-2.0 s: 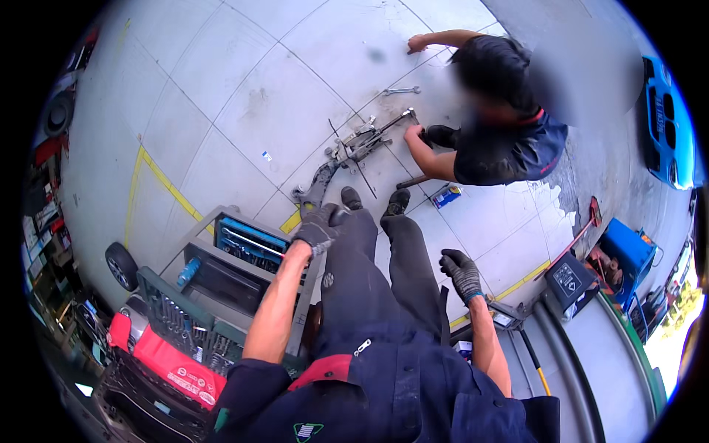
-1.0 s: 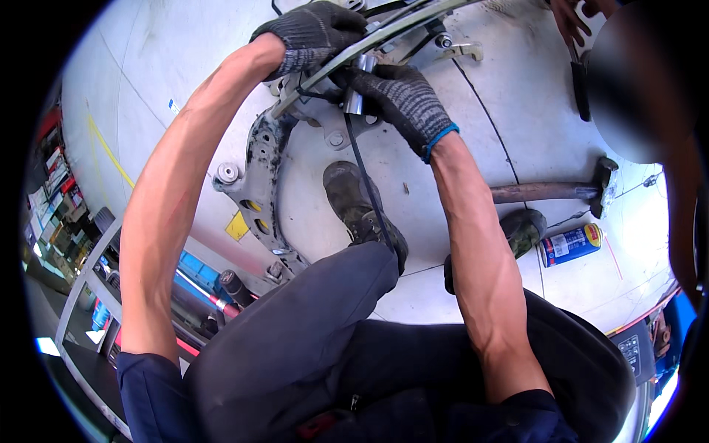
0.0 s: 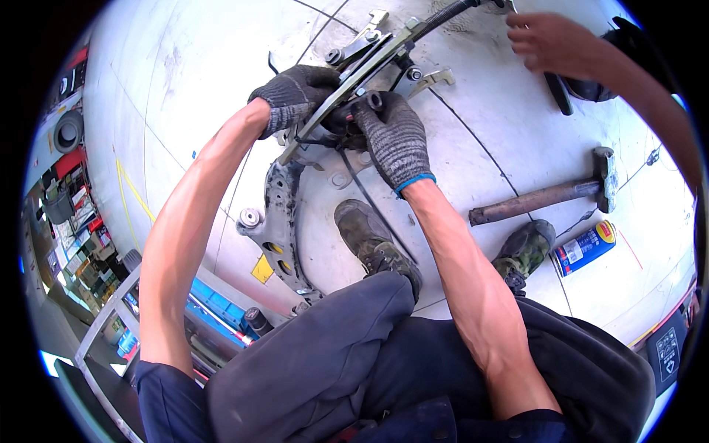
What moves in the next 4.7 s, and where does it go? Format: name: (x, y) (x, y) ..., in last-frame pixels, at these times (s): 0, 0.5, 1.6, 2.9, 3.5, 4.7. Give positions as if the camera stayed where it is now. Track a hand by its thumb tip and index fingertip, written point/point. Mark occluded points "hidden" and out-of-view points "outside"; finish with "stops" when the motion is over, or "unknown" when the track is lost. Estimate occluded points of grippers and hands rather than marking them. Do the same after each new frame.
chrome deep socket: (374, 102) (362, 108) (359, 115) (358, 124) (362, 123) (362, 135)
three-jaw gear puller: (373, 63) (370, 71) (366, 77) (367, 86) (364, 91) (368, 91)
left hand: (339, 98)/(338, 82) (336, 103)/(340, 93) (333, 108)/(334, 98) (330, 116)/(336, 106) (329, 119)/(335, 110) (320, 123)/(328, 109)
right hand: (358, 108)/(371, 104) (350, 116)/(363, 111) (346, 121)/(360, 114) (347, 131)/(359, 121) (352, 127)/(362, 120) (374, 125)/(385, 124)

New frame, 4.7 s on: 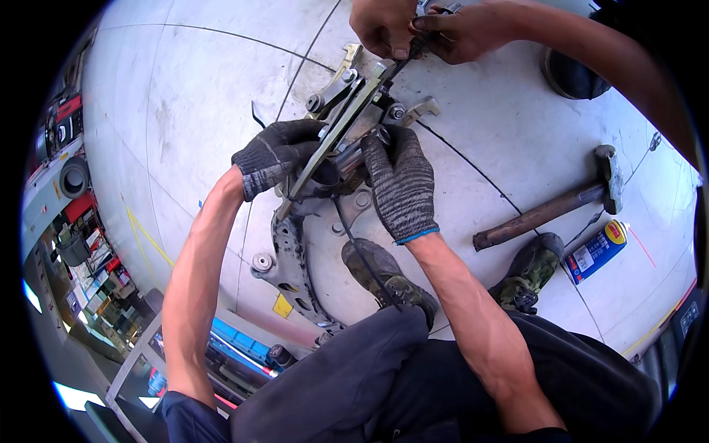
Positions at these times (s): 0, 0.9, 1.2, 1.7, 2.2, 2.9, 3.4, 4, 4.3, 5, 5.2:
chrome deep socket: (360, 151) (360, 152) (352, 156) (346, 160) (343, 164) (346, 162) (344, 160) (340, 169) stops
left hand: (316, 145)/(322, 128) (335, 147)/(335, 135) (335, 150)/(333, 135) (328, 145)/(329, 136) (327, 130)/(326, 124) (328, 134)/(331, 108) (329, 131)/(336, 114) (323, 140)/(330, 125) (323, 136)/(326, 124) (327, 139)/(331, 123) (327, 140)/(329, 118)
right hand: (370, 139)/(382, 136) (367, 141)/(383, 134) (359, 146)/(373, 140) (353, 149)/(364, 145) (347, 151)/(365, 145) (346, 150)/(363, 146) (346, 149)/(364, 145) (343, 155)/(360, 152) stops

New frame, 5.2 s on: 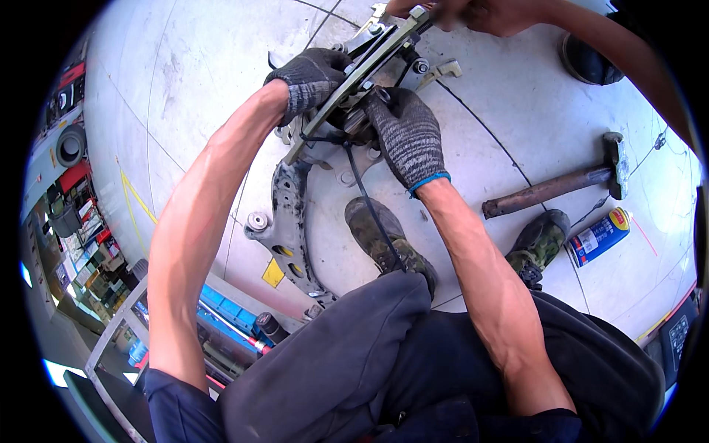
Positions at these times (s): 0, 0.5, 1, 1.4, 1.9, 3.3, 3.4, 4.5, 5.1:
chrome deep socket: (362, 113) (357, 114) (359, 125) (359, 126) (343, 111) hidden hidden hidden hidden
three-jaw gear puller: (382, 55) (376, 58) (343, 78) (351, 76) (370, 62) (375, 61) (375, 61) (368, 58) (363, 58)
left hand: (349, 84)/(352, 66) (351, 71)/(353, 64) (344, 72)/(349, 71) (349, 74)/(353, 79) (338, 82)/(340, 65) (345, 102)/(333, 75) (344, 103)/(333, 75) (340, 108)/(334, 82) (331, 100)/(326, 81)
right hand: (367, 98)/(383, 100) (364, 92)/(377, 98) (358, 91)/(359, 99) (348, 85)/(347, 83) (360, 89)/(363, 92) (355, 92)/(362, 86) (355, 92)/(362, 86) (354, 94)/(358, 92) (355, 92)/(357, 90)

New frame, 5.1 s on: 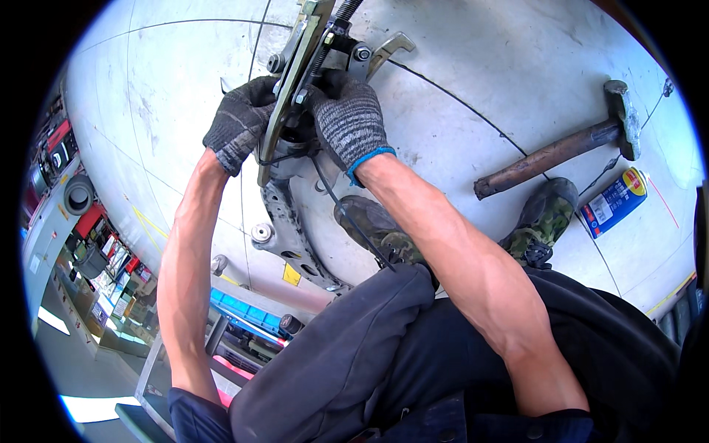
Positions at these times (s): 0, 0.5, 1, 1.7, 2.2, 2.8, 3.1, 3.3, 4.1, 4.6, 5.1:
chrome deep socket: hidden hidden hidden (329, 124) (340, 114) (345, 114) (309, 94) (299, 119) (300, 103) (298, 108) (295, 109)
three-jaw gear puller: (312, 49) (324, 47) (322, 51) (325, 48) (320, 53) (320, 48) (306, 52) (311, 50) (302, 59) stops
left hand: (289, 103)/(283, 83) (291, 92)/(290, 78) (300, 113)/(295, 82) (298, 102)/(297, 82) (298, 97)/(299, 76) (300, 97)/(301, 69) (281, 76)/(281, 70) (287, 97)/(291, 88) (278, 123)/(277, 105) (286, 126)/(280, 102) (286, 124)/(282, 106)
right hand: (307, 90)/(314, 84) (313, 80)/(320, 73) (308, 99)/(317, 81) (312, 97)/(330, 89) (338, 128)/(338, 94) (342, 123)/(342, 97) (304, 97)/(325, 89) (299, 98)/(324, 92) (302, 105)/(315, 96) (313, 101)/(313, 89) (317, 102)/(316, 89)

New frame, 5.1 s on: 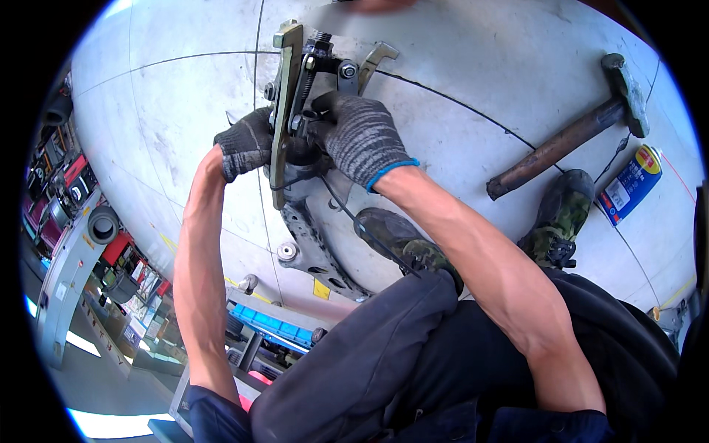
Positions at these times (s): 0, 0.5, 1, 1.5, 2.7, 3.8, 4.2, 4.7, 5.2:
three-jaw gear puller: (302, 84) (304, 82) (305, 83) (312, 83) (312, 82) (314, 84) (328, 76) (336, 79) (336, 76)
left hand: (297, 146)/(291, 128) (297, 135)/(297, 119) (294, 129)/(292, 104) (298, 124)/(300, 106) (298, 127)/(303, 108) (302, 126)/(311, 110) (320, 121)/(321, 96) (323, 128)/(326, 101) (323, 126)/(332, 98)
right hand: (324, 121)/(321, 109) (311, 115)/(314, 100) (287, 149)/(303, 139) (289, 141)/(291, 135) (289, 139)/(293, 139) (288, 143)/(299, 141) (293, 144)/(306, 129) (305, 135)/(306, 127) (306, 134)/(309, 123)

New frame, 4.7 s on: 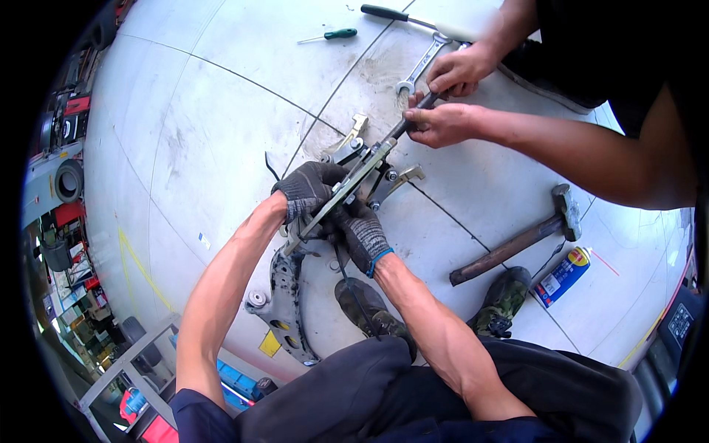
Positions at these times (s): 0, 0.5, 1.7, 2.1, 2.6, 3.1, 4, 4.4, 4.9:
chrome deep socket: hidden hidden (361, 222) (409, 233) (430, 219) (414, 188) (399, 169) stops
three-jaw gear puller: (369, 168) (368, 166) (350, 175) (356, 179) stops
left hand: (346, 201)/(350, 181) (345, 199)/(355, 181) (305, 181)/(309, 177) (276, 242)/(272, 219) (314, 267)/(297, 239) (314, 273)/(302, 255) (309, 281)/(300, 267) stops
right hand: (329, 201)/(327, 195) (329, 201)/(331, 193) (370, 238)/(376, 221) (425, 240)/(425, 224) (442, 221)/(438, 199) (422, 161)/(418, 157) (423, 112)/(405, 116) (420, 110)/(404, 121) (418, 103)/(406, 117)

